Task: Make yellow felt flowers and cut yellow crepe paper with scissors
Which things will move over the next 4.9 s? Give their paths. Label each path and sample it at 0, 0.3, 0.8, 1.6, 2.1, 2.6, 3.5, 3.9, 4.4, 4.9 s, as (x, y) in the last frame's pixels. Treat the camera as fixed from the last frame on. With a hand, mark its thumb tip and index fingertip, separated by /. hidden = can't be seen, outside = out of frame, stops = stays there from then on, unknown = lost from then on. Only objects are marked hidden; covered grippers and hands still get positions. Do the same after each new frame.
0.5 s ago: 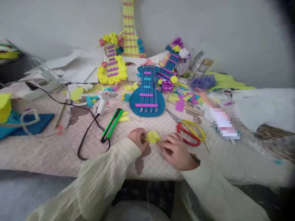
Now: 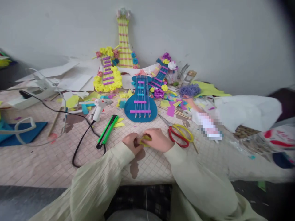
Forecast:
folded yellow crepe paper petal: (145, 140) (149, 134) (149, 137) (148, 143) stops
left hand: (142, 146)/(138, 145) (145, 137)/(143, 131) (148, 132)/(150, 132) (143, 141)/(146, 139) (145, 149)/(146, 147) (146, 146)/(146, 146) (145, 144)/(144, 146) (145, 145)/(143, 146) (145, 145)/(143, 145) (142, 145)/(141, 145)
right hand: (144, 140)/(144, 140) (148, 129)/(147, 131) (153, 133)/(152, 138) (155, 144)/(151, 145) (154, 146)/(151, 146) (154, 144)/(152, 145) (152, 143)/(154, 147) (152, 143)/(153, 147) (150, 144)/(155, 145) (155, 144)/(155, 145)

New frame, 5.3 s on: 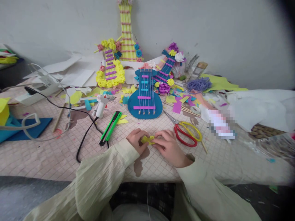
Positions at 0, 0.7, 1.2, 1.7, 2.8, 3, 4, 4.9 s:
folded yellow crepe paper petal: (148, 140) (147, 139) (148, 139) (152, 139) (146, 113) (150, 112) (149, 113) (152, 111)
folded yellow crepe paper petal: (123, 122) (123, 122) (123, 122) (123, 122) (123, 122) (123, 122) (123, 122) (133, 115)
left hand: (146, 143)/(148, 138) (147, 142)/(147, 140) (145, 141)/(147, 137) (148, 142)/(150, 137) (120, 119)/(123, 114) (120, 119)/(122, 118) (119, 124)/(123, 124) (132, 115)/(135, 112)
right hand: (154, 144)/(150, 144) (153, 138)/(150, 137) (152, 140)/(152, 139) (152, 140)/(150, 137) (146, 112)/(145, 115) (149, 113)/(149, 115) (148, 114)/(148, 116) (152, 110)/(151, 112)

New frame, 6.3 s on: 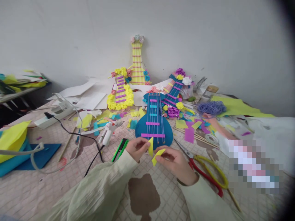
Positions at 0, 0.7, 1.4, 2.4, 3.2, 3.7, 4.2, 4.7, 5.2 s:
folded yellow crepe paper petal: (158, 156) (156, 157) (156, 156) (159, 155) (162, 159) (163, 162) (165, 165) (167, 176) (163, 165)
folded yellow crepe paper petal: (151, 146) (153, 152) (157, 152) (159, 154) (162, 159) (163, 162) (165, 165) (167, 175) (163, 164)
small yellow paper flower piece: hidden hidden hidden hidden hidden hidden hidden (135, 113) (131, 119)
left hand: (152, 144)/(150, 146) (153, 149)/(152, 150) (155, 152)/(154, 153) (156, 157)/(162, 152) (155, 159)/(160, 158) (156, 164)/(162, 162) (158, 166)/(164, 165) (163, 175)/(167, 173) (159, 165)/(163, 163)
right hand: (157, 158)/(156, 157) (156, 158)/(157, 161) (155, 158)/(156, 161) (156, 157)/(155, 158) (191, 109)/(191, 110) (188, 107)/(190, 106) unknown

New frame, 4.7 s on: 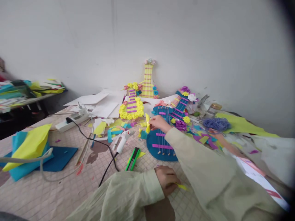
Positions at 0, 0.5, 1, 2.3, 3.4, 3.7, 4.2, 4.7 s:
folded yellow crepe paper petal: (182, 187) (177, 176) (168, 164) (140, 161) (140, 163) stops
folded yellow crepe paper petal: (182, 186) (177, 175) (168, 163) (140, 160) (140, 163) stops
small yellow paper flower piece: (147, 123) (143, 128) stops
green utility knife: (133, 160) (133, 160) (133, 160) (133, 160) (130, 171) stops
left hand: (177, 186)/(181, 185) (173, 176)/(176, 174) (163, 167)/(166, 154) (133, 167)/(131, 157) (120, 161)/(118, 163) (113, 157)/(113, 158) (104, 126)/(102, 124) unknown
right hand: (148, 121)/(148, 123) (168, 118)/(168, 122) (172, 165)/(167, 154) (136, 159)/(137, 165) (158, 163)/(156, 167) (159, 164)/(156, 166) (158, 166)/(155, 169) (158, 167)/(155, 169)

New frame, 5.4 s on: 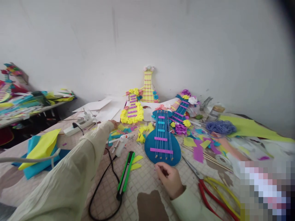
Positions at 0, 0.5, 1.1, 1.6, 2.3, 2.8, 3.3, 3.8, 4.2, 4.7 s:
yellow crepe paper rectangle: hidden (114, 121) (130, 143) (155, 189) (154, 192) (159, 182) (165, 169) (151, 176) (140, 180) (138, 177)
green utility knife: (125, 174) (125, 174) (125, 174) (125, 174) (125, 174) (125, 174) (125, 174) (125, 174) (122, 168) (118, 170)
left hand: (119, 125)/(118, 124) (110, 117)/(109, 116) (128, 137)/(127, 133) (151, 180)/(148, 175) (135, 184)/(135, 181) (147, 185)/(158, 180) (158, 172)/(164, 166) (132, 170)/(129, 158) (125, 170)/(122, 160) (121, 173)/(118, 162)
right hand: (156, 167)/(155, 170) (156, 167)/(154, 170) (158, 171)/(152, 163) (157, 176)/(158, 180) (156, 186)/(157, 187) (162, 175)/(161, 176) (170, 173)/(166, 168) (164, 183)/(151, 171) (157, 193)/(144, 176) (152, 192)/(145, 177)

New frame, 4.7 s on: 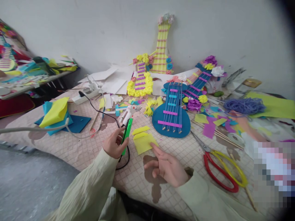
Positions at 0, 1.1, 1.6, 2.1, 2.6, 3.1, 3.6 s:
yellow crepe paper rectangle: (145, 143) (162, 150) (166, 158) stops
green utility knife: (126, 136) (136, 138) stops
white hot glue gun: (128, 114) (128, 114) (127, 112) (121, 107) (123, 106) (133, 108) (130, 107)
left hand: (128, 138)/(125, 130) (137, 135)/(135, 130) (129, 118)/(127, 116) (126, 111)/(125, 116) (124, 111)/(126, 115) (130, 118)/(128, 109) (130, 116)/(123, 114)
right hand: (158, 156)/(151, 144) (174, 151)/(166, 147) (174, 149)/(170, 143) (183, 144)/(182, 136) (181, 145)/(179, 140) stops

